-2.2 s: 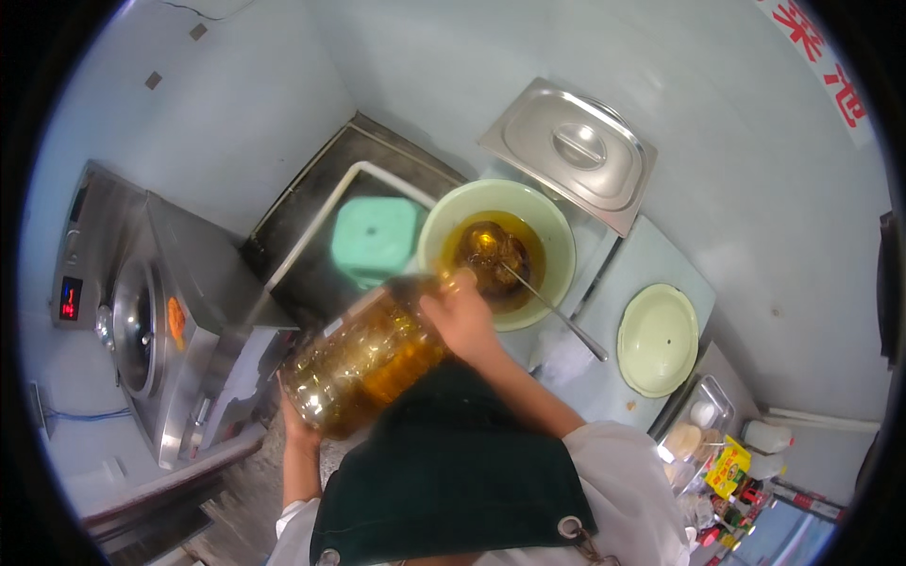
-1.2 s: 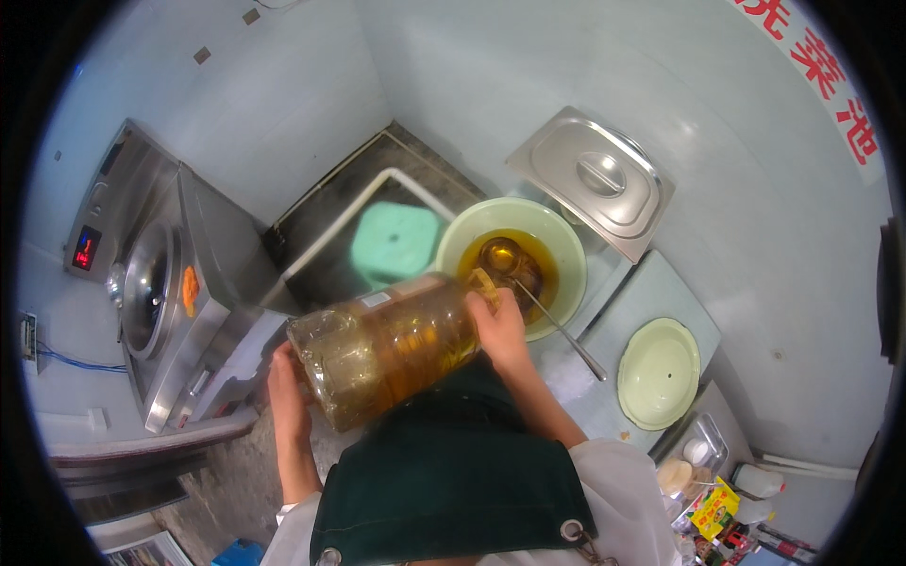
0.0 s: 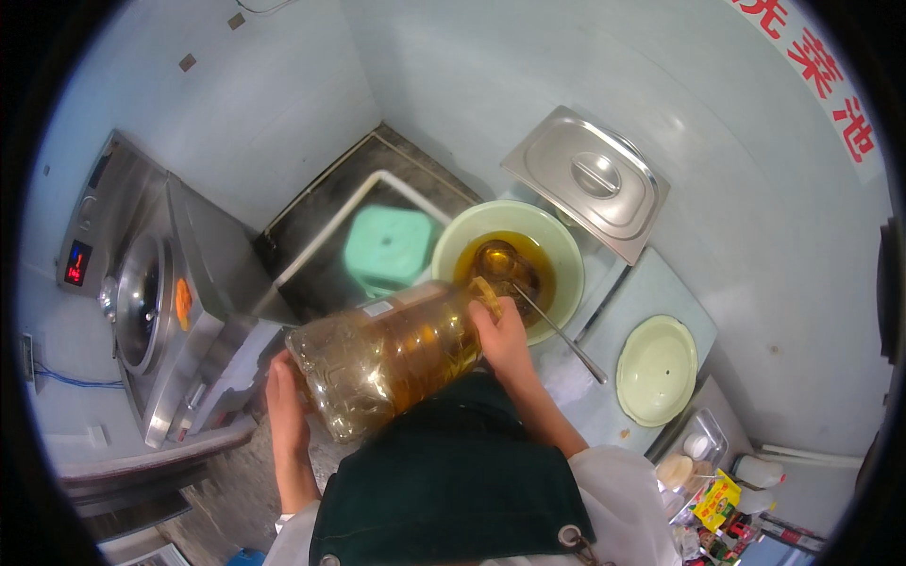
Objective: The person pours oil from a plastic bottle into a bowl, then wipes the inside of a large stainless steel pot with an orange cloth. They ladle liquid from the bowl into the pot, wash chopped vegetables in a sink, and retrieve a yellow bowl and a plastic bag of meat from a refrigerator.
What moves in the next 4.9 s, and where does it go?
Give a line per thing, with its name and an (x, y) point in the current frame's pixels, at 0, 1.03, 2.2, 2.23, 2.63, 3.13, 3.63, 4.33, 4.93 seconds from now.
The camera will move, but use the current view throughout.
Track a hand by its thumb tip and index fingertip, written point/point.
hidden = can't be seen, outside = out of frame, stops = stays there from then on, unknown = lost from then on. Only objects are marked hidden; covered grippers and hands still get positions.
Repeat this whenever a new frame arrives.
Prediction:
left hand: (277, 361)/(295, 350) (280, 366)/(299, 354) (310, 374)/(307, 358) (310, 373)/(307, 358) (309, 372)/(304, 357) (314, 369)/(308, 352) (311, 372)/(306, 356) stops

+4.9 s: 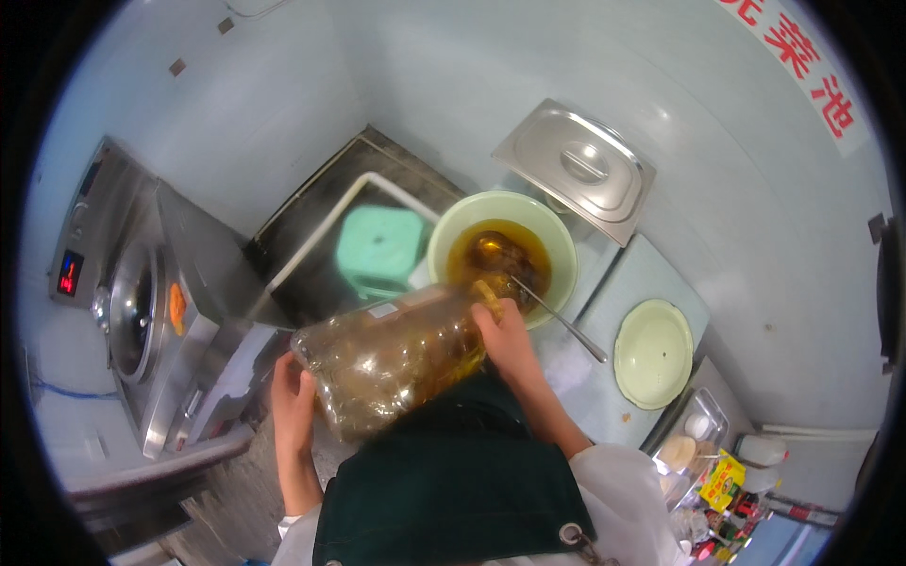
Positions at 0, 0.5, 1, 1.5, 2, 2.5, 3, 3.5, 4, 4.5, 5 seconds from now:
left hand: (308, 370)/(303, 355) (308, 372)/(304, 359) (303, 379)/(300, 365) (301, 378)/(297, 366) (299, 376)/(296, 360) (302, 375)/(298, 363) (305, 376)/(302, 364) (306, 377)/(304, 365) (302, 381)/(306, 370) (294, 390)/(302, 378) (282, 383)/(315, 367)

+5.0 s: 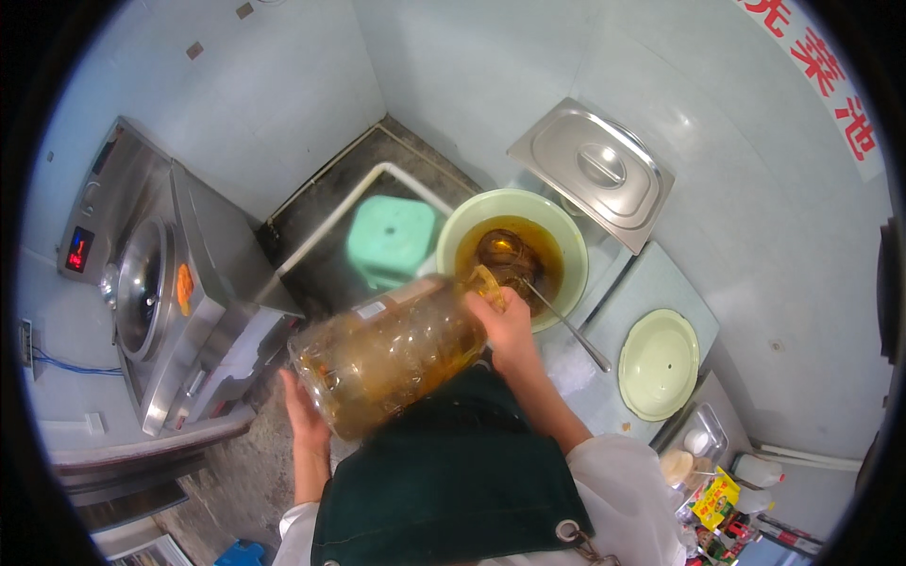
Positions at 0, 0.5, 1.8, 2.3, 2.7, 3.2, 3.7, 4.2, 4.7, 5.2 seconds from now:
right hand: (468, 298)/(480, 297) (451, 309)/(464, 306) (456, 306)/(466, 301) (462, 307)/(469, 303) stops

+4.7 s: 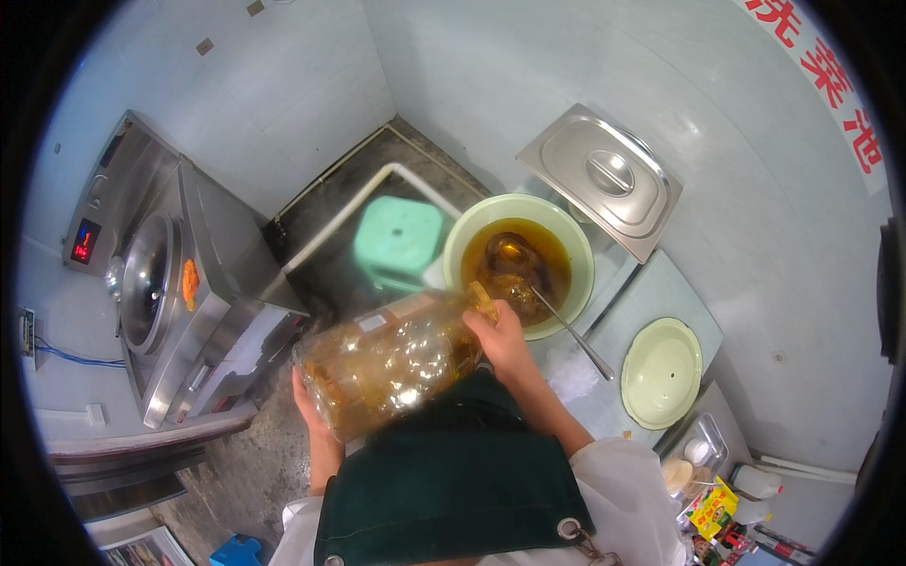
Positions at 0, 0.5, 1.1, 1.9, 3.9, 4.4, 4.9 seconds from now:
right hand: (467, 314)/(472, 309) (468, 315)/(474, 313) (466, 317)/(473, 316) (462, 317)/(470, 317) (443, 321)/(456, 317) stops

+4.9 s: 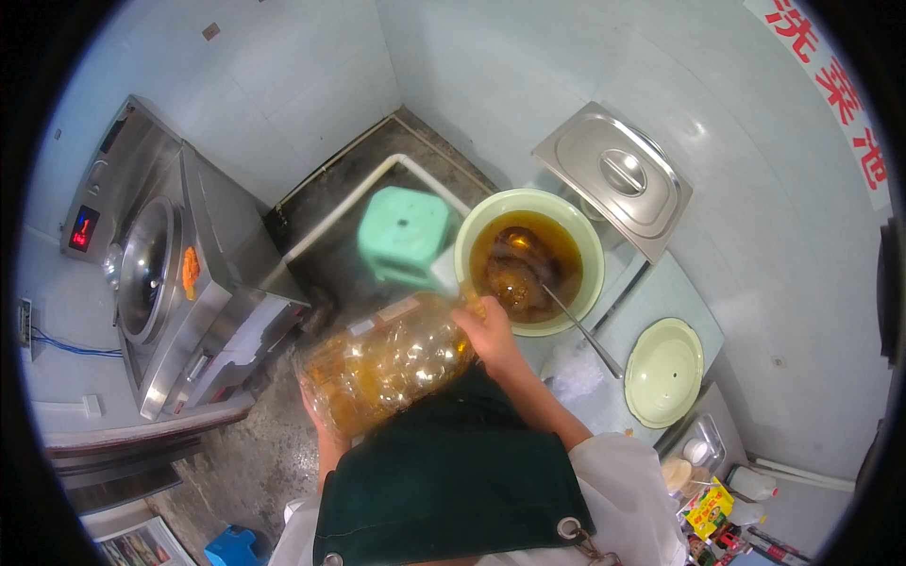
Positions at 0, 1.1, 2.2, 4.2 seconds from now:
large clear plastic oil bottle: (386, 361) (387, 350) (450, 359) (610, 561)
crumpled clear plastic bag: (576, 372) (576, 372) (576, 372) (623, 368)
left hand: (305, 377)/(327, 362) (294, 359)/(320, 336) (426, 359)/(433, 365) (575, 383)/(601, 361)
right hand: (454, 312)/(462, 308) (466, 303)/(472, 304) (460, 397)/(480, 377) (568, 515)/(577, 512)

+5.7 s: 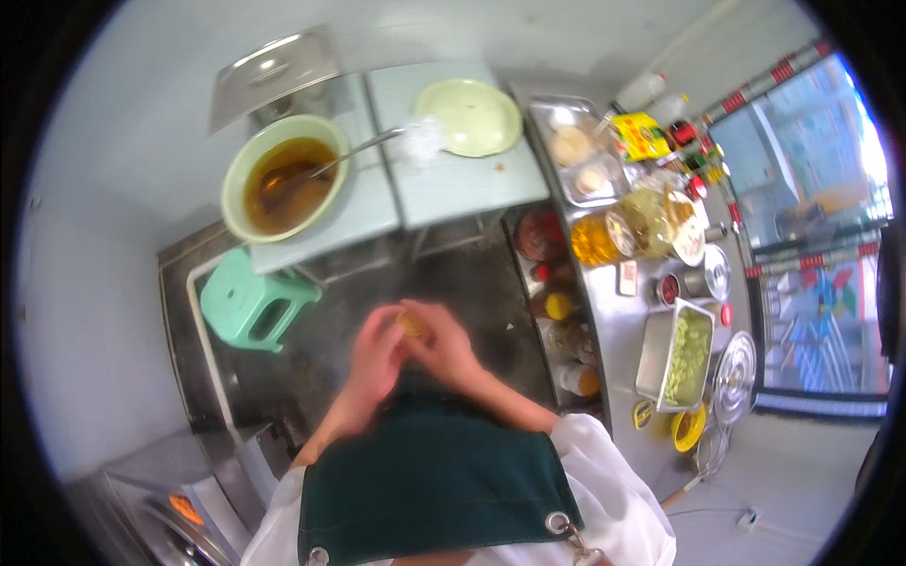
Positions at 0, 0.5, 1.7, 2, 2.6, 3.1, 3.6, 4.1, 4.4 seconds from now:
large clear plastic oil bottle: (630, 229) (630, 229) (638, 229) (642, 227) (628, 227) (590, 271) (507, 318) (516, 314) (514, 304)
yellow bottle cap: (411, 325) (671, 271) (680, 221) (690, 217) (671, 214) (652, 251) (518, 316) (526, 318) (529, 310)
left hand: (394, 327)/(402, 312) (594, 285)/(597, 273) (623, 253)/(649, 217) (625, 254)/(650, 216) (560, 296)/(570, 257) (428, 347)/(414, 332) (516, 282)/(516, 282) (551, 239)/(550, 241) (545, 229)/(545, 231)
right hand: (408, 340)/(406, 303) (659, 269)/(678, 256) (682, 224)/(685, 223) (684, 217)/(688, 213) (657, 208)/(658, 212) (667, 248)/(660, 262) (512, 315)/(514, 319) (518, 323)/(520, 325) (524, 314)/(525, 319)

